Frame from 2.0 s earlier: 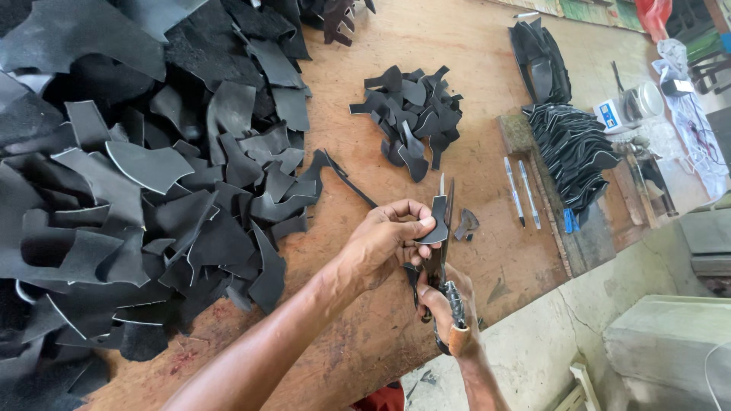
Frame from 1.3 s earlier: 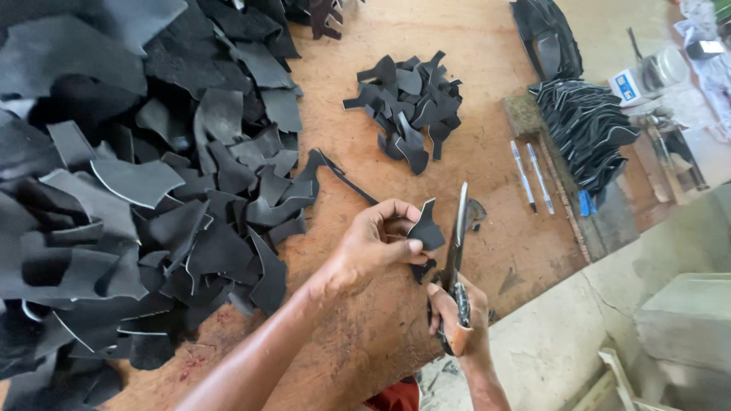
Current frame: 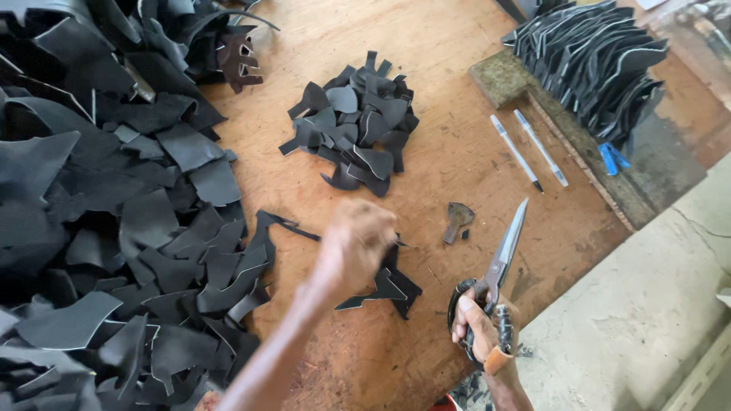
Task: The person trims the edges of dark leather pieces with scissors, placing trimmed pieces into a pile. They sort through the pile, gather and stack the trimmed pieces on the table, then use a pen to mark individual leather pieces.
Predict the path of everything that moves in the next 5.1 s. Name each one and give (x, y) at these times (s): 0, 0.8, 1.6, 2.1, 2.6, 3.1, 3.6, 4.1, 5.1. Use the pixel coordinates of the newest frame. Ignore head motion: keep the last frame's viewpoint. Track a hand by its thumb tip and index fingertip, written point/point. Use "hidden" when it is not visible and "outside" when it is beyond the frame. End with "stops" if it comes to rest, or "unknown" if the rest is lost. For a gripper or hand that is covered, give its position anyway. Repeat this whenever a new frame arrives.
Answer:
large metal scissors: (492, 282) (489, 295) (521, 321) (530, 327) (562, 346) (570, 343) (522, 312) (565, 346) (490, 322)
black leather offcut with a long thin tail: (308, 234) (308, 234) (363, 258) (386, 271) (386, 271) (368, 259) (414, 285) (456, 382) (396, 235)
small jagged black leather scrap: (391, 288) hidden hidden hidden (402, 296) (470, 347) hidden hidden hidden
left hand: (390, 231)/(393, 218) (453, 258)/(461, 242) (397, 292)/(428, 254) (437, 309)/(443, 279) (451, 312)/(466, 292) (442, 331)/(440, 279) (457, 357)/(477, 282) (467, 375)/(479, 366) (380, 253)/(385, 207)
right hand: (466, 300)/(467, 303) (460, 308)/(459, 313) (486, 344)/(488, 346) (492, 346)/(493, 347) (517, 361)/(519, 357) (524, 349)/(531, 344) (488, 328)/(487, 331) (516, 366)/(513, 369) (476, 356)/(479, 365)

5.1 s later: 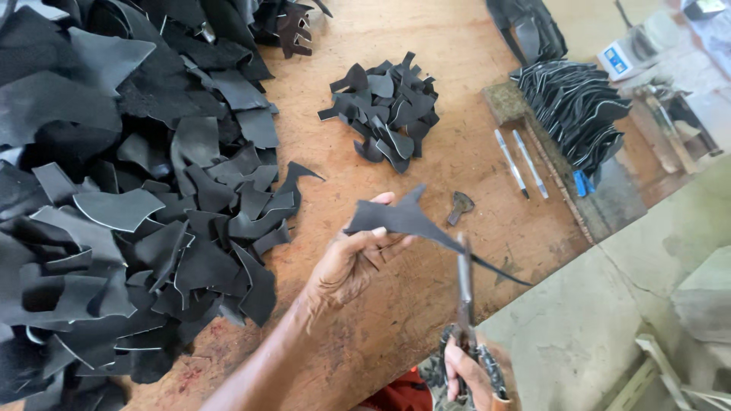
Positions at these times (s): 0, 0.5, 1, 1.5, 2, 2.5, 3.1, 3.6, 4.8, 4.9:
large metal scissors: (465, 317) (486, 309) (499, 279) (497, 286) (454, 338) (446, 351) (486, 329) (499, 264) (472, 258) (444, 258)
black leather offcut with a long thin tail: (402, 218) (419, 217) (441, 240) (429, 213) (408, 214) (407, 221) (414, 237) (435, 263) (413, 266) (390, 266)
left hand: (382, 235)/(390, 197) (392, 236)/(395, 202) (413, 264)/(424, 238) (394, 246)/(398, 202) (374, 217)/(371, 187) (378, 219)/(379, 201) (388, 227)/(388, 201) (411, 249)/(413, 226) (401, 257)/(402, 233) (386, 254)/(387, 232)
right hand: (450, 347)/(450, 357) (473, 337)/(470, 343) (486, 300)/(484, 307) (484, 314)/(482, 324) (442, 367)/(442, 372) (438, 390)/(438, 387) (444, 369)/(453, 362) (453, 294)/(471, 289) (431, 295)/(447, 286) (410, 289)/(420, 291)

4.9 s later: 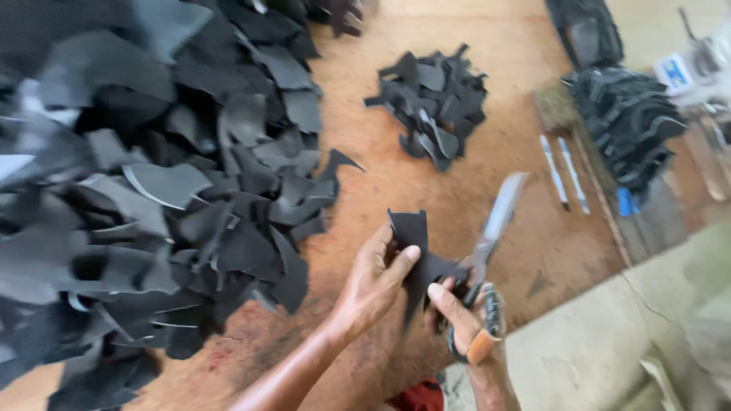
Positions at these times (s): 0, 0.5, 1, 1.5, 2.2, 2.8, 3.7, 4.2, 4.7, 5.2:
large metal scissors: (480, 260) (387, 286) (398, 260) (460, 267) (547, 210) stops
black leather offcut with a long thin tail: (421, 263) (241, 126) (265, 165) stops
pile of small trimmed leather pieces: (432, 103) (432, 103) (432, 103) (432, 103) (432, 103) (429, 161) (413, 270) stops
small bell-shaped black leather piece: hidden hidden hidden hidden hidden hidden hidden (413, 197) (438, 160) (438, 160)
left hand: (417, 249)/(419, 227) (273, 165)/(242, 124) (357, 255)/(358, 217) (429, 279)/(430, 240) (446, 176)/(446, 126) (440, 145)/(416, 98) (381, 253)/(384, 231) (402, 196)/(396, 188) (378, 165)/(379, 162) (385, 168)/(382, 158)
right hand: (436, 287)/(445, 290) (365, 304)/(382, 297) (395, 295)/(407, 270) (455, 307)/(472, 285) (492, 215)/(521, 191) (435, 110)/(442, 89) (421, 247)/(430, 229) (420, 202)/(419, 187) (433, 191)/(440, 176) (446, 189)/(451, 185)

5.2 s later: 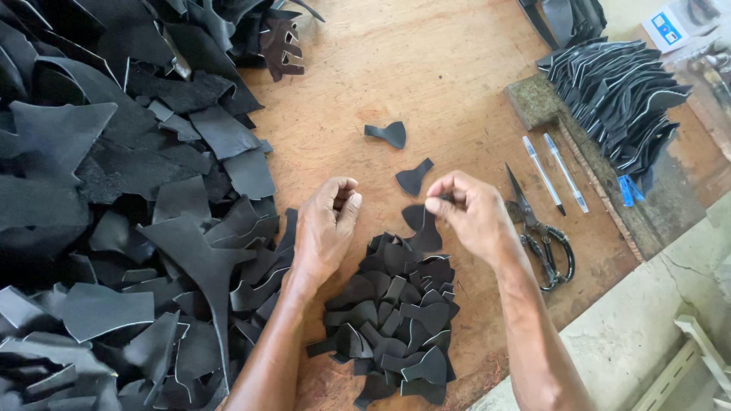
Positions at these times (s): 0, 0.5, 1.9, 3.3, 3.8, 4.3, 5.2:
small bell-shaped black leather piece: (427, 234) (411, 145) (408, 144) (408, 144) (408, 144) (408, 144) hidden
small bell-shaped black leather piece: hidden hidden (444, 211) (415, 174) (415, 174) hidden hidden
small bell-shaped black leather piece: hidden hidden hidden (445, 192) (382, 168) stops
small bell-shaped black leather piece: hidden hidden hidden hidden (412, 246) (416, 182) hidden
right hand: (428, 202)/(432, 197) (413, 186)/(406, 174) (453, 200)/(444, 180) (441, 211)/(443, 199) (406, 268)/(394, 228) (430, 186)/(437, 162) (439, 211)/(436, 196)

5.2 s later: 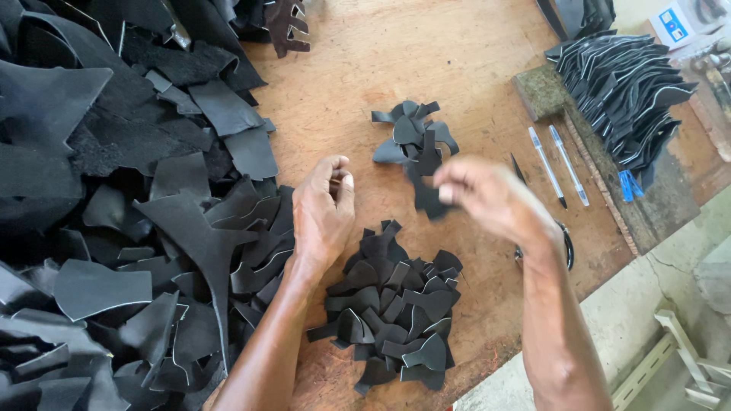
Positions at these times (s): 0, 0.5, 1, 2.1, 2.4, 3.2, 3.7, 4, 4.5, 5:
small bell-shaped black leather piece: (432, 199) (421, 183) (421, 183) (421, 183) (421, 183) hidden hidden hidden hidden hidden
small bell-shaped black leather piece: hidden (386, 223) (426, 152) stops
small bell-shaped black leather piece: hidden hidden hidden hidden hidden hidden (438, 236) (431, 178) hidden hidden
left hand: (348, 176)/(343, 161) (345, 176)/(337, 157) (338, 166)/(333, 153) (339, 169)/(333, 154) (339, 172)/(333, 156) (342, 172)/(333, 157) (341, 173)/(331, 156) (324, 165)/(318, 149) stops
right hand: (440, 199)/(438, 184) (399, 233)/(407, 218) (410, 253)/(408, 233) (439, 267)/(439, 243) (432, 299)/(433, 278) (421, 317)/(409, 283) (434, 244)/(430, 225) (438, 203)/(454, 163) (377, 256)/(379, 248) (370, 258)/(366, 246)

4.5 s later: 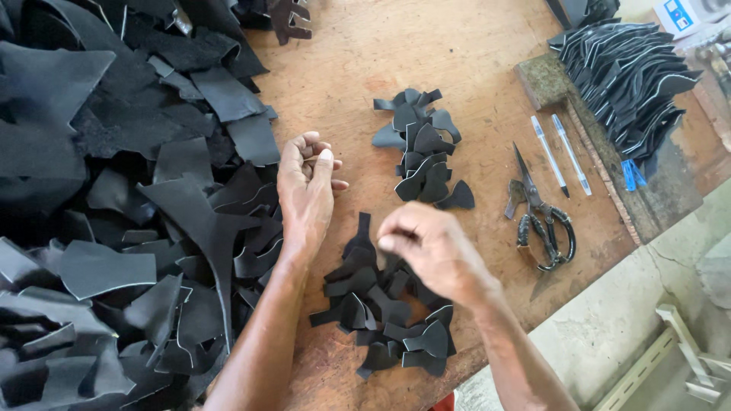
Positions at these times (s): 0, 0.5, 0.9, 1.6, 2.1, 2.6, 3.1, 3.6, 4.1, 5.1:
small bell-shaped black leather piece: hidden (355, 248) (388, 250) (423, 171) (415, 181) hidden hidden hidden hidden hidden
small bell-shaped black leather piece: hidden hidden hidden hidden (364, 247) (394, 204) (407, 157) stops
small bell-shaped black leather piece: hidden hidden hidden hidden hidden (354, 278) (359, 277) (377, 235) (374, 160) (374, 160)
right hand: (379, 246)/(381, 238) (372, 247)/(368, 236) (394, 246)/(388, 238) (410, 185)/(449, 155) (371, 257)/(358, 228) (407, 198)/(407, 185) (381, 302)/(375, 261) (390, 220)/(388, 207) (418, 278)/(416, 233) (436, 257)/(437, 240)

